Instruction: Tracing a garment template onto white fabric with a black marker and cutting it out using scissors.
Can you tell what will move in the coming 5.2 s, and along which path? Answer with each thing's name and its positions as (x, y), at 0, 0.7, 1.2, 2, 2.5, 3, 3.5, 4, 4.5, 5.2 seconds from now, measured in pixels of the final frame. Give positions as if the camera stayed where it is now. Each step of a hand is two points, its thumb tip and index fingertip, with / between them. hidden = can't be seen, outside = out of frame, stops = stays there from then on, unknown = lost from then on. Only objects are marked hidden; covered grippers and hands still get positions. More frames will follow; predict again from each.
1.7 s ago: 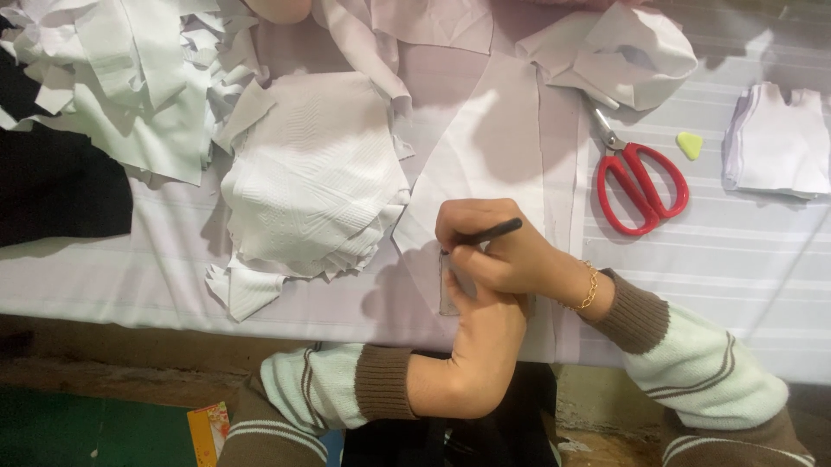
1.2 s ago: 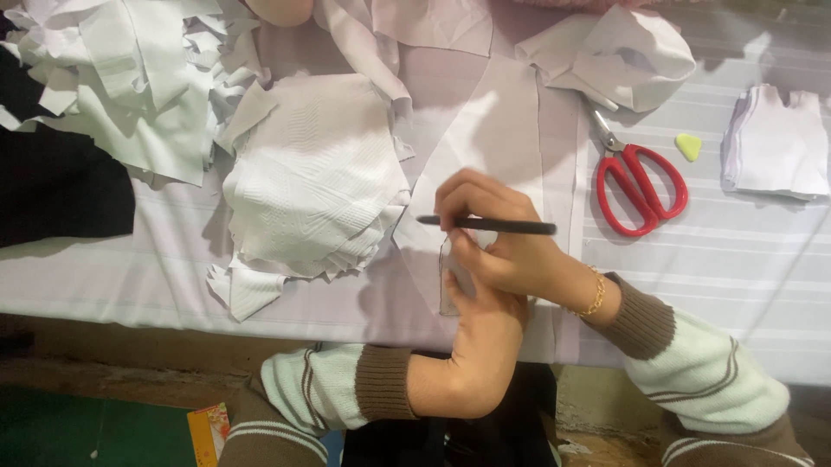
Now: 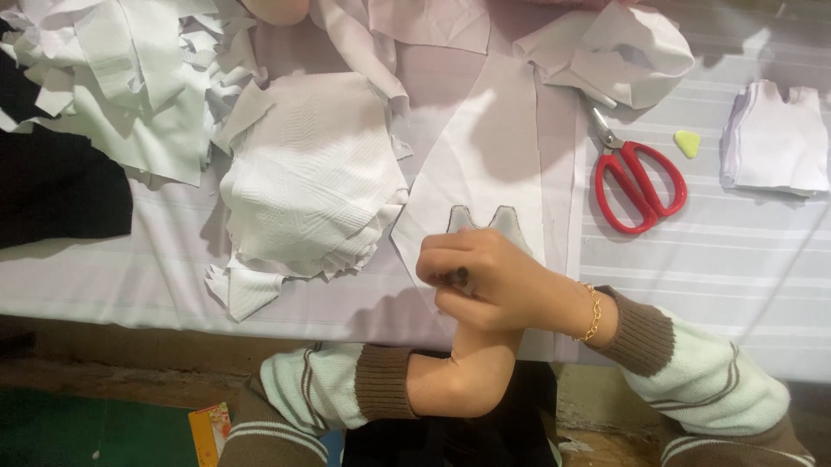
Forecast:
black marker: (456, 276) (455, 277) (552, 253) (606, 392) (526, 376) (530, 377) (540, 372) (563, 361) (575, 365) (611, 359)
grey vest-shaped template: (496, 228) (499, 234) (466, 249) (495, 263) (498, 266) (497, 264) (495, 262) stops
left hand: (468, 304)/(476, 292) (464, 307)/(465, 300) (487, 283)/(495, 251) (458, 278)/(482, 287) (455, 294)/(482, 267) (466, 282)/(481, 277) (465, 305)/(503, 256) (462, 305)/(502, 267) (457, 310)/(503, 275) (453, 305)/(486, 281)
right hand: (445, 278)/(427, 291) (443, 288)/(434, 306) (505, 257)/(500, 256) (576, 383)/(569, 376) (498, 355)/(492, 359) (494, 352)/(492, 355) (504, 349)/(495, 352) (535, 348)/(521, 338) (545, 344)/(535, 343) (589, 341)/(573, 340)

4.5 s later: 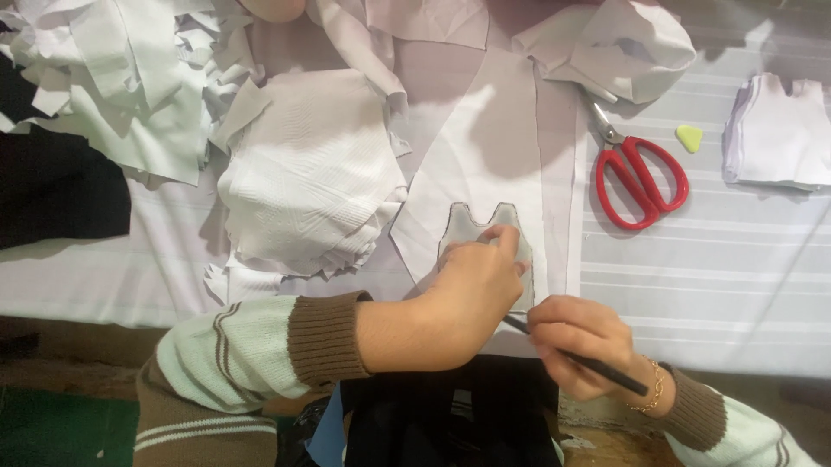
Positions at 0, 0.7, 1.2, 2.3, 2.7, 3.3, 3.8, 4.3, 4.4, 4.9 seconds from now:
black marker: (575, 357) (611, 351) (626, 335) (630, 187) (618, 204) stops
grey vest-shaped template: (490, 256) (489, 256) (489, 256) (483, 254) (482, 260) (512, 211) (490, 208) (485, 208) (485, 209) (541, 177)
tapered white fabric piece: (479, 176) (479, 176) (479, 176) (479, 176) (476, 180) (474, 267) (468, 262) (468, 262) (468, 262) (468, 246)
left hand: (457, 304)/(503, 268) (453, 299)/(485, 275) (445, 296)/(488, 272) (450, 296)/(471, 301) (483, 345)/(484, 367) (483, 406)/(485, 417) (426, 225)/(458, 220) (425, 181)/(438, 159) (441, 199)/(446, 165) (448, 247)/(444, 167)
right hand: (545, 337)/(534, 336) (589, 333)/(573, 332) (600, 317)/(586, 320) (610, 192)/(647, 152) (492, 286)/(508, 203) (547, 182)/(549, 150) (513, 175)/(523, 152) (514, 176)/(521, 153) (513, 176)/(521, 154) (581, 120)/(591, 108)

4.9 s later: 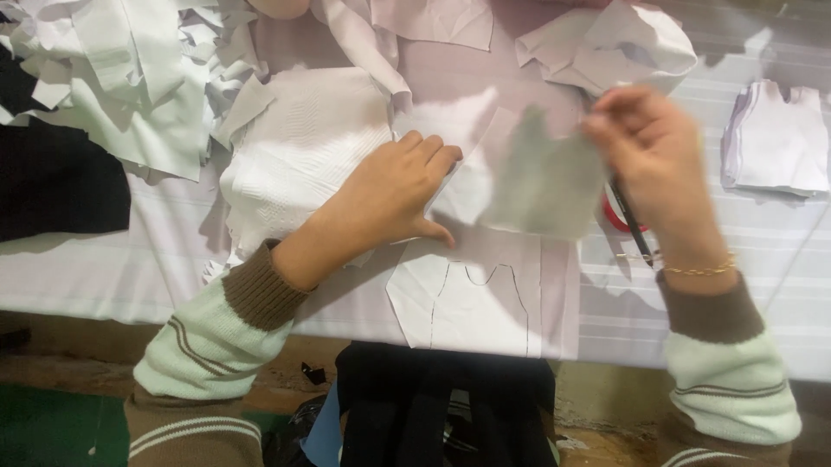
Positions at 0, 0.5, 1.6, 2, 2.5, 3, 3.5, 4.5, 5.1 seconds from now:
grey vest-shaped template: (545, 179) (614, 213) (567, 282) stops
tapered white fabric piece: (473, 246) (471, 215) (596, 131) (722, 8) (534, 48) (545, 66) stops
wrinkled white fabric piece: (401, 19) (401, 19) (401, 19) (401, 19) (401, 19) (391, 23) (634, 99) (473, 211) (493, 228)
left hand: (451, 248)/(448, 168) (451, 154)/(441, 152) (492, 186)/(494, 139) (465, 171)/(486, 148) (466, 208)/(498, 211) (458, 206)/(496, 207) (502, 191)/(471, 90) (474, 208)/(505, 164) (470, 214)/(483, 226)
right hand: (585, 123)/(596, 112) (602, 144)/(593, 140) (645, 111)/(631, 103) (705, 31)/outside (525, 59)/(569, 51) (437, 75)/(438, 61) (728, 60)/(647, 106) (544, 156)/(541, 164) (563, 235)/(543, 240)

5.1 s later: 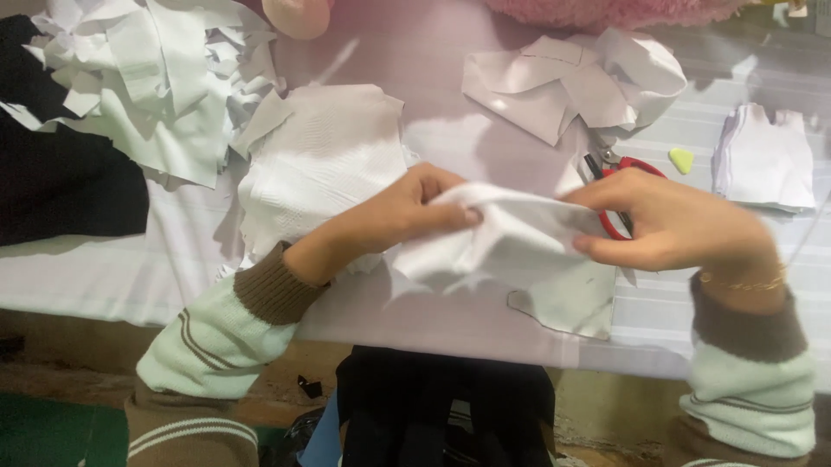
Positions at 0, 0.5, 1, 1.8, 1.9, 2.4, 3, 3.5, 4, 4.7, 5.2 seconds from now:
grey vest-shaped template: (571, 298) (571, 298) (571, 298) (676, 282) (683, 255) (608, 242) (519, 230) (484, 243) stops
wrinkled white fabric piece: (500, 236) (627, 157) (487, 235) (487, 236) (487, 236) (486, 237) (495, 169) stops
left hand: (481, 220)/(492, 233) (469, 154)/(505, 148) (462, 136)/(497, 107) (498, 380)/(490, 397) (512, 443)/(499, 405) (423, 158)/(460, 151) (474, 95)/(480, 83) (458, 199)/(456, 184) (453, 205)/(454, 190) (444, 187)/(453, 163) (447, 210)/(453, 177)
right hand: (567, 243)/(547, 248) (750, 185)/(733, 159) (584, 278)/(588, 226) (689, 291)/(712, 278) (713, 261)/(709, 229) (640, 249)/(641, 222) (547, 246)/(556, 245) (514, 259)/(517, 244) (513, 258)/(521, 232) (515, 259)/(515, 199) (516, 260)/(516, 192)

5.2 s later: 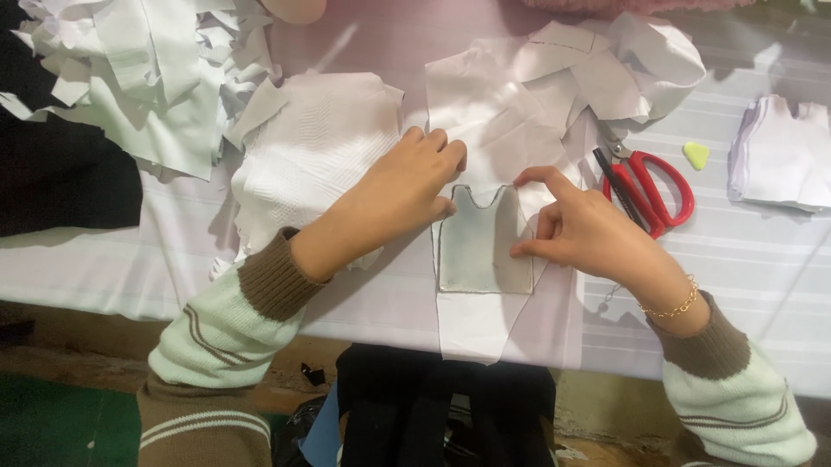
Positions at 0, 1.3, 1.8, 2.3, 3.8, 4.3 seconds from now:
black marker: (626, 201) (629, 210) (624, 174) (609, 174) (607, 173) (595, 188)
left hand: (447, 205)/(454, 171) (491, 286)/(482, 244) (475, 278)/(476, 243) (463, 289)/(475, 245) (470, 271)/(477, 244) (487, 278)/(498, 235)
right hand: (518, 258)/(520, 187) (595, 191)/(628, 204) (618, 152)/(640, 178) (607, 150)/(614, 172) (613, 154)/(616, 161) (603, 172)/(604, 179)

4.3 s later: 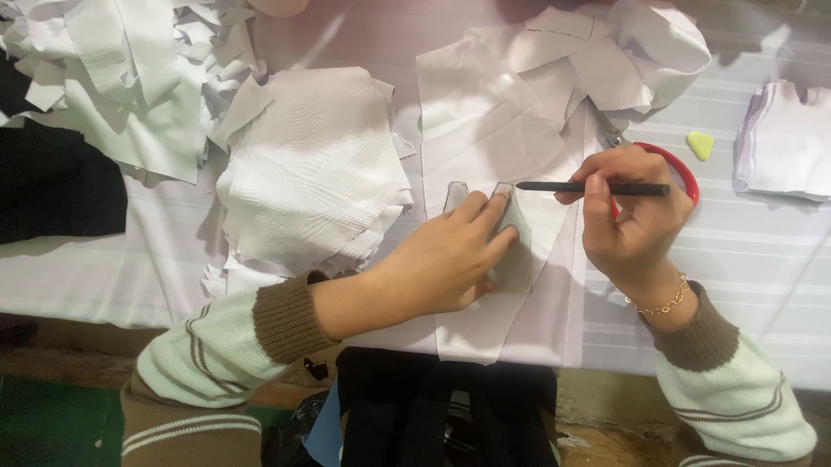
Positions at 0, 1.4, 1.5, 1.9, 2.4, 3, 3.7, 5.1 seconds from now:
black marker: (593, 188) (592, 229) (590, 221) (590, 232) (592, 240) (600, 270) (604, 286) (570, 354)
left hand: (484, 278)/(495, 235) (482, 286)/(512, 248) (488, 290)/(513, 246) (491, 290)/(520, 244) (483, 283)/(509, 248) (492, 289)/(524, 244) stops
right hand: (602, 170)/(603, 177) (598, 212)/(591, 217) (595, 202)/(589, 210) (589, 218)/(581, 223) (597, 226)/(591, 233) (607, 260)/(599, 261) (614, 277)/(605, 277) (584, 369)/(579, 356)

